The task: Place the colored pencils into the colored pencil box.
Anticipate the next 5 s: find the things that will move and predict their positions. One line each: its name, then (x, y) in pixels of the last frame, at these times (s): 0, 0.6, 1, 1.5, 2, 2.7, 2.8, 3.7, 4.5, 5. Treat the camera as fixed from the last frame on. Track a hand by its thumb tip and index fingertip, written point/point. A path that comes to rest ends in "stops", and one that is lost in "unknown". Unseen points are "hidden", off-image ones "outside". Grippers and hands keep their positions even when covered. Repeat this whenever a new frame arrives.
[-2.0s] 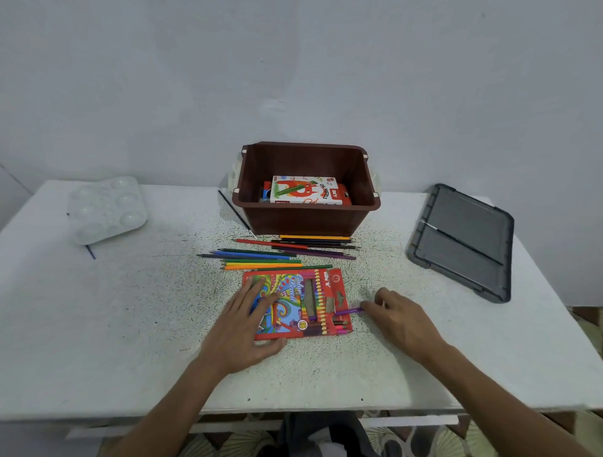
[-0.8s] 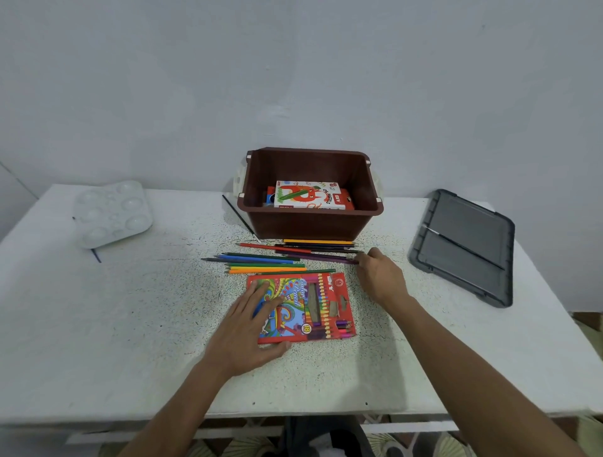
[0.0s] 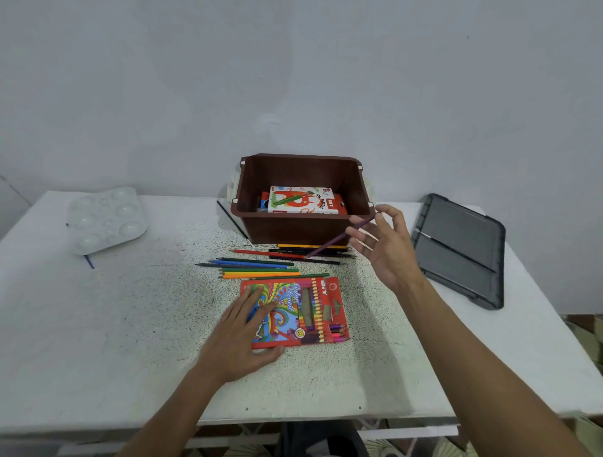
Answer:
plum colored pencil: (339, 236) (372, 239) (345, 242) (361, 303) (341, 317) (333, 323) hidden hidden hidden hidden
black colored pencil: (306, 259) (306, 259) (306, 259) (306, 259) (306, 259) (306, 259) (306, 259) (305, 259) (373, 290) (338, 318)
right hand: (375, 214)/(374, 207) (383, 213)/(374, 200) (354, 250)/(342, 232) (400, 303)/(384, 291) (364, 323)/(359, 310) (346, 335)/(344, 320) (343, 338)/(339, 319) (338, 262)/(337, 258) (416, 292)/(414, 285) (352, 325)/(354, 318)

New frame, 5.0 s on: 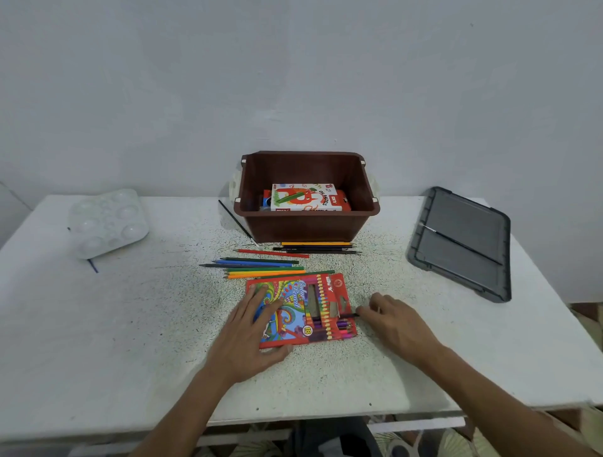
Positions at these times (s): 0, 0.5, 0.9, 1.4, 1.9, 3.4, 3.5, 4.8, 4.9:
dark brown colored pencil: (326, 252) (326, 252) (326, 252) (336, 258) (380, 296) hidden hidden hidden hidden
black colored pencil: (307, 249) (307, 249) (307, 249) (307, 249) (307, 249) (307, 248) (307, 248) (376, 292) (368, 295)
right hand: (359, 322)/(361, 315) (359, 297)/(357, 289) (363, 257)/(361, 244) (378, 266)/(376, 261) (424, 299)/(420, 285) (352, 261)/(342, 241) (350, 260)/(341, 246) (419, 293)/(406, 281) (404, 295)/(395, 287)

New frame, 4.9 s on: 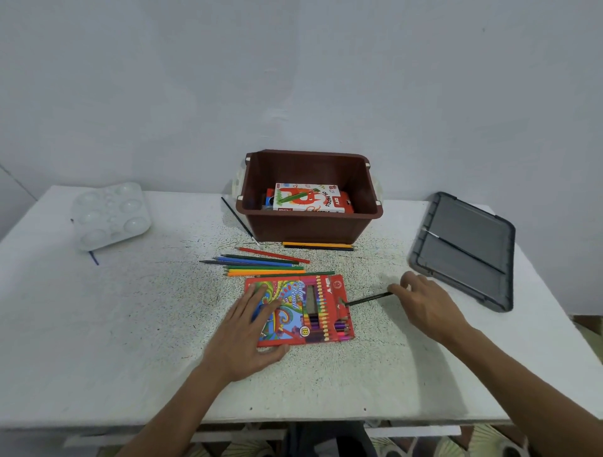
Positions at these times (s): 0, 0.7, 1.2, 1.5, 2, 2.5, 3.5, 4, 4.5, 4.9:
black colored pencil: (367, 299) (338, 307) hidden hidden hidden hidden hidden hidden hidden hidden
black colored pencil: (318, 248) (318, 248) (318, 248) (318, 248) (329, 254) (375, 282) (368, 295) (366, 298) (338, 304) (338, 304)
right hand: (405, 301)/(395, 292) (349, 311)/(350, 307) (351, 295)/(350, 292) (355, 266)/(351, 246) (368, 263)/(363, 253) (417, 286)/(410, 275) (423, 304)/(406, 287) (418, 302)/(401, 290) (344, 312)/(340, 297) (347, 299)/(339, 297)

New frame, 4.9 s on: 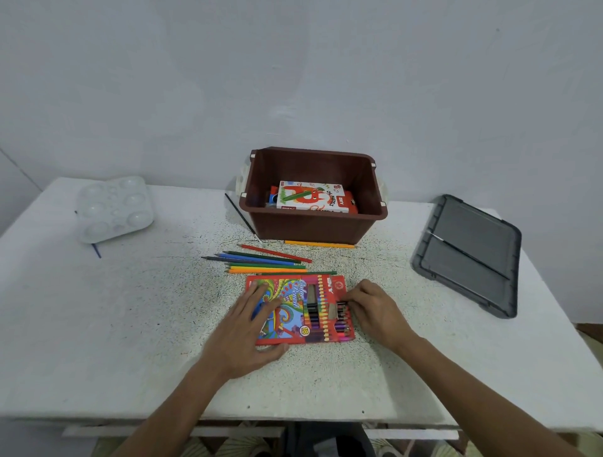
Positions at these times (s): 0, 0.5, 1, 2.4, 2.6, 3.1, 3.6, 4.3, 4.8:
orange colored pencil: (318, 244) (318, 244) (323, 248) (326, 302) (325, 303) hidden hidden hidden hidden
red colored pencil: (275, 253) (275, 253) (275, 253) (275, 253) (275, 253) (275, 253) (277, 254) (279, 250) (287, 243)
left hand: (288, 342)/(279, 296) (288, 342)/(280, 298) (288, 341)/(279, 296) (289, 342)/(280, 296) (288, 343)/(279, 296) (285, 339)/(276, 294) (256, 248)/(255, 242) (256, 267)/(256, 247) (293, 258)/(293, 255)
right hand: (348, 300)/(340, 297) (357, 270)/(350, 259) (354, 258)/(354, 246) (341, 314)/(337, 300) (351, 303)/(346, 295) stops

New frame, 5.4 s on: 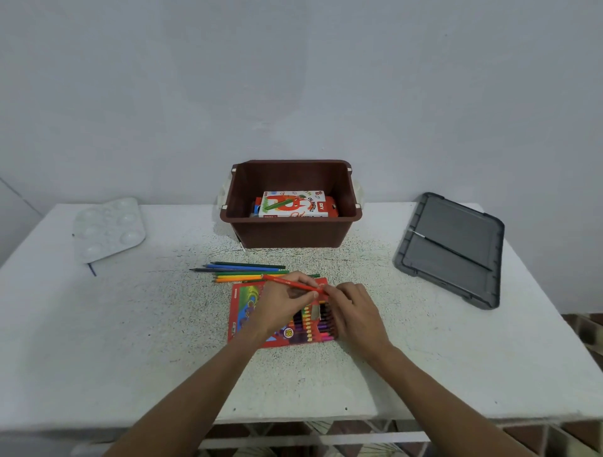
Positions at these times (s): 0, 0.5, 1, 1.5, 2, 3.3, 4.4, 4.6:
red colored pencil: (295, 285) (355, 288) (340, 294) (309, 302) hidden hidden hidden hidden
dark green colored pencil: (248, 265) (248, 265) (248, 265) (248, 265) (248, 265) (284, 258) (344, 290) (333, 292)
left hand: (316, 295)/(317, 289) (270, 298)/(256, 280) (252, 317)/(240, 295) (253, 318)/(240, 294) (227, 281)/(227, 276) (295, 266)/(293, 262) (243, 309)/(237, 299) (242, 311)/(237, 299)
right hand: (329, 300)/(327, 286) (391, 301)/(386, 286) (372, 301)/(369, 290) (321, 313)/(320, 295) (332, 308)/(323, 294) (325, 288)/(321, 279) (377, 296)/(371, 281) (349, 302)/(348, 292)

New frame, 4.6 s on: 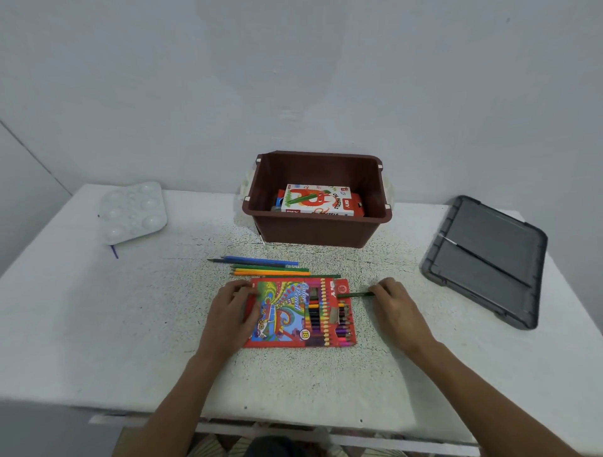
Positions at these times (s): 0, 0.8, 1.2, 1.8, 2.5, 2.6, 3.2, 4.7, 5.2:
dark green colored pencil: (353, 295) (328, 298) hidden hidden hidden hidden hidden hidden hidden
blue colored pencil: (260, 260) (260, 260) (261, 260) (270, 245) (297, 274) (303, 275) (387, 289) (328, 294) hidden
left hand: (258, 306)/(253, 293) (252, 291)/(246, 285) (234, 260)/(238, 249) (249, 254)/(249, 249) (325, 286)/(321, 282) (316, 284)/(315, 280) (254, 301)/(249, 288) stops
right hand: (370, 307)/(370, 296) (350, 313)/(344, 292) (351, 306)/(343, 293) (351, 305)/(344, 293) (338, 289)/(336, 281) (344, 291)/(342, 283) (435, 303)/(431, 288) (344, 316)/(343, 293) (341, 277)/(339, 269)

